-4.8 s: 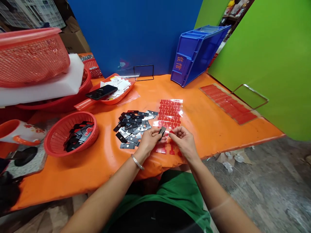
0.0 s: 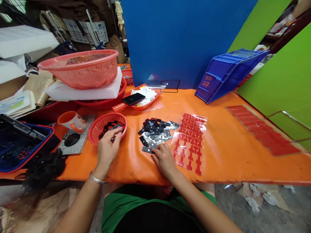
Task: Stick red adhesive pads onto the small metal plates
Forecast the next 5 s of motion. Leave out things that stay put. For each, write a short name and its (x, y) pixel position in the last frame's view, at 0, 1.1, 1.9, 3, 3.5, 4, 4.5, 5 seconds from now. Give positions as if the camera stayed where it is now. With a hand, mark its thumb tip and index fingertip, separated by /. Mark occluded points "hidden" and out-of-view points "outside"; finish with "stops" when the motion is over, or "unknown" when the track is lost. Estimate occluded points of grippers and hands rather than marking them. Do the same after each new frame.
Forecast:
small dark metal plate: (148, 150) (154, 153) (151, 154) (193, 143) (192, 142) (185, 149) (181, 153) (182, 152)
red adhesive pad: hidden hidden hidden (198, 149) (201, 149) (192, 150) (185, 150) (185, 152)
left hand: (121, 134)/(123, 130) (153, 155)/(155, 154) (154, 154)/(154, 152) (193, 144)/(191, 144) (192, 144)/(191, 144) (187, 154)/(186, 150) (181, 157)/(181, 152) (181, 157)/(182, 152)
right hand: (153, 152)/(151, 153) (160, 158)/(154, 149) (167, 155)/(163, 148) (199, 148)/(196, 149) (204, 146)/(204, 148) (192, 151)/(196, 151) (184, 153)/(188, 150) (185, 152)/(189, 154)

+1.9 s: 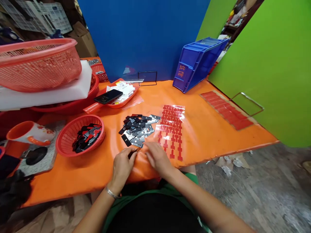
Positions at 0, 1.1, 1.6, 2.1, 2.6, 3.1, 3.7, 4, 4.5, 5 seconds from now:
small dark metal plate: (133, 153) (172, 133) (172, 133) (165, 140) (162, 145) stops
red adhesive pad: hidden (178, 138) (180, 137) (172, 140) (165, 141) (165, 144) (164, 144) stops
left hand: (136, 151)/(137, 150) (173, 134)/(171, 134) (172, 134)/(171, 134) (168, 145)/(166, 141) (163, 149)/(163, 144) stops
right hand: (149, 150)/(145, 144) (179, 136)/(177, 138) (183, 134)/(182, 136) (171, 141)/(175, 140) (165, 145)/(168, 141) (165, 144)/(169, 144) (165, 146)/(167, 145) stops

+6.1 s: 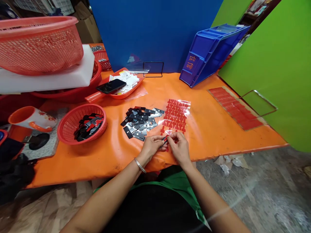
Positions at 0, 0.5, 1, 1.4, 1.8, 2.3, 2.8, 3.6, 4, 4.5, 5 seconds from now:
small dark metal plate: (165, 140) (165, 140) (165, 140) (165, 140) (165, 136) (90, 122) hidden hidden hidden hidden hidden
small dark metal plate: hidden hidden hidden hidden hidden (140, 137) (136, 136) (145, 143) (150, 142) (159, 134) (162, 121)
red adhesive pad: (166, 139) hidden hidden hidden (166, 136) (90, 122) hidden hidden hidden hidden hidden
left hand: (168, 141)/(167, 139) (168, 141)/(167, 139) (169, 141)/(167, 140) (168, 141)/(168, 140) (165, 138)/(165, 134) (90, 122)/(91, 118) (127, 137)/(129, 139) (151, 140)/(150, 142) (155, 139)/(154, 139) (163, 135)/(161, 133) (164, 122)/(165, 121)
right hand: (169, 137)/(170, 139) (169, 136)/(170, 138) (168, 137)/(170, 136) (167, 135)/(169, 141) (170, 132)/(169, 141) (158, 140)/(156, 142) (141, 136)/(142, 139) (155, 142)/(152, 141) (178, 129)/(175, 129) (170, 121)/(169, 122) (171, 121)/(169, 123)

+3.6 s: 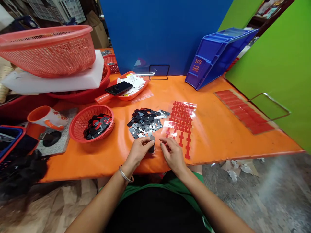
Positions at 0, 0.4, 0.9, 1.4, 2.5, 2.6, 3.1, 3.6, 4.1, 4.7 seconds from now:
small dark metal plate: (152, 144) (157, 143) (165, 135) (168, 123) (167, 142) stops
red adhesive pad: hidden hidden (173, 125) (173, 126) (171, 142) (171, 142) (169, 143) stops
left hand: (158, 141)/(156, 142) (161, 140)/(160, 140) (170, 136)/(168, 135) (170, 124)/(171, 123) (169, 148)/(169, 143) (168, 148)/(169, 143) (169, 149)/(170, 144) (169, 148)/(171, 144) (170, 146)/(171, 144) (170, 146)/(170, 144)
right hand: (162, 143)/(158, 142) (185, 131)/(182, 131) (176, 123)/(175, 124) (176, 123)/(175, 125) (171, 143)/(174, 143) (170, 143)/(174, 143) (169, 143)/(172, 144) (168, 143)/(172, 144) (171, 143)/(171, 143) (171, 140)/(172, 143)

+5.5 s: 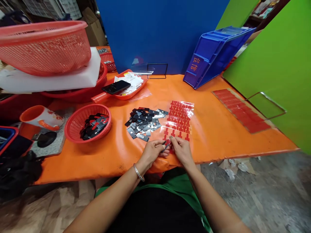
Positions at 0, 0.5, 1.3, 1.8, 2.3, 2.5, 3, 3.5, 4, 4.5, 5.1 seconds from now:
small dark metal plate: (167, 143) (93, 120) hidden hidden hidden hidden hidden hidden hidden hidden hidden
small dark metal plate: (143, 137) (143, 137) (145, 145) (149, 143) (147, 144) (147, 144) (145, 145) (143, 145) (142, 143) (151, 134) (171, 120)
left hand: (169, 145)/(169, 144) (94, 120)/(95, 116) (150, 146)/(148, 141) (148, 145)/(150, 142) (147, 145)/(148, 144) (148, 145)/(148, 145) (147, 145)/(148, 144) (147, 145)/(148, 144) (146, 143)/(146, 141) (156, 134)/(154, 133) (172, 121)/(173, 121)
right hand: (170, 136)/(170, 145) (153, 143)/(151, 144) (148, 151)/(148, 153) (156, 150)/(149, 140) (154, 149)/(148, 140) (154, 149)/(148, 141) (156, 149)/(149, 140) (157, 148)/(153, 145) (165, 142)/(163, 143) (181, 125)/(180, 126) (180, 124)/(178, 127)

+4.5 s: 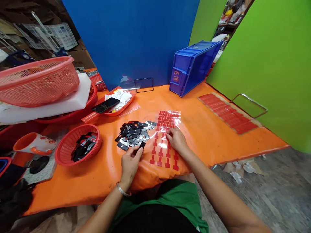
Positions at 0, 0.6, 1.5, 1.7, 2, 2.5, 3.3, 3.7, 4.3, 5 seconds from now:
small dark metal plate: (140, 148) (159, 131) (156, 149) (155, 150) (155, 150) (154, 150) (155, 149) (155, 151) (156, 150) (157, 153)
red adhesive pad: (165, 136) (165, 135) (158, 147) (157, 150) (156, 150) (156, 150) (157, 150) (156, 150) (157, 149) (157, 153)
left hand: (143, 148)/(142, 147) (159, 132)/(160, 132) (158, 153)/(159, 148) (157, 155)/(159, 151) (158, 155)/(159, 151) stops
right hand: (169, 135)/(168, 136) (168, 134)/(166, 137) (160, 146)/(163, 146) (157, 149)/(161, 149) (157, 150)/(160, 150) (156, 151)/(160, 150) (157, 151)/(159, 151) (158, 151)/(158, 150) (158, 148)/(159, 150) (157, 148)/(159, 153)

